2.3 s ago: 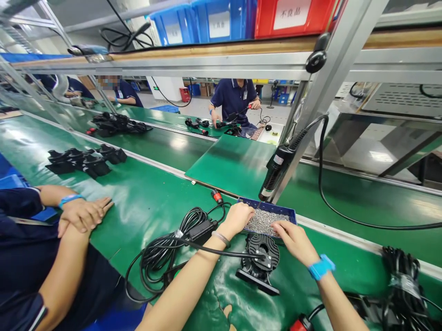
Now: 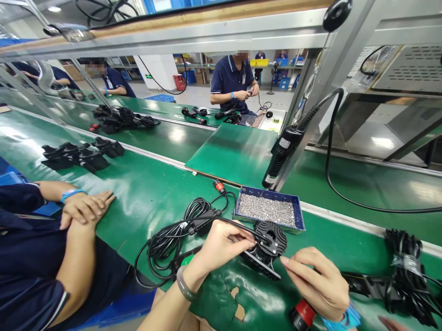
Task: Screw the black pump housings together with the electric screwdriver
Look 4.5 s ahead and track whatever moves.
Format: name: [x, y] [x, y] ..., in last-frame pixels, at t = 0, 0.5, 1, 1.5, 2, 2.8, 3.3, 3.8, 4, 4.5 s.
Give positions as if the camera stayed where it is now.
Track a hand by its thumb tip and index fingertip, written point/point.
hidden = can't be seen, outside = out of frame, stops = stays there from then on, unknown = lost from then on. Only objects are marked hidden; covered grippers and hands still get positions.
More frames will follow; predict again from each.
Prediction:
black electric screwdriver: [282, 154] [282, 154] [282, 154] [282, 154] [282, 154] [279, 156] [430, 197] hidden hidden hidden
left hand: [255, 243]/[255, 244] [262, 251]/[256, 226] [248, 221]/[250, 216] [259, 210]/[258, 211] [254, 208]/[250, 205] [256, 225]/[266, 225] [277, 289]/[268, 226] [274, 277]/[268, 231] stops
right hand: [289, 262]/[281, 261] [293, 266]/[277, 259] [270, 213]/[276, 215] [275, 211]/[272, 212] [280, 229]/[274, 230] [271, 162]/[283, 144] outside/[364, 163] unknown

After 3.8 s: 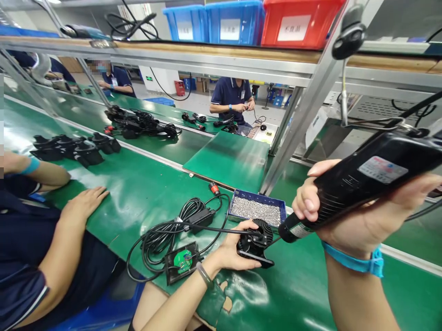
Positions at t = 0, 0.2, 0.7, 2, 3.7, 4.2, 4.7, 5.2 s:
black pump housing: [256, 243] [255, 243] [256, 244] [262, 245] [268, 245] [270, 243] [251, 237] [255, 239]
black electric screwdriver: [356, 184] [355, 187] [350, 193] [244, 190] hidden hidden [376, 184] [394, 183]
left hand: [260, 268]/[257, 228] [260, 266]/[256, 228] [261, 267]/[258, 229] [269, 268]/[265, 239] [272, 256]/[267, 238] [273, 256]/[266, 238] [252, 244]/[269, 220] [259, 254]/[272, 228]

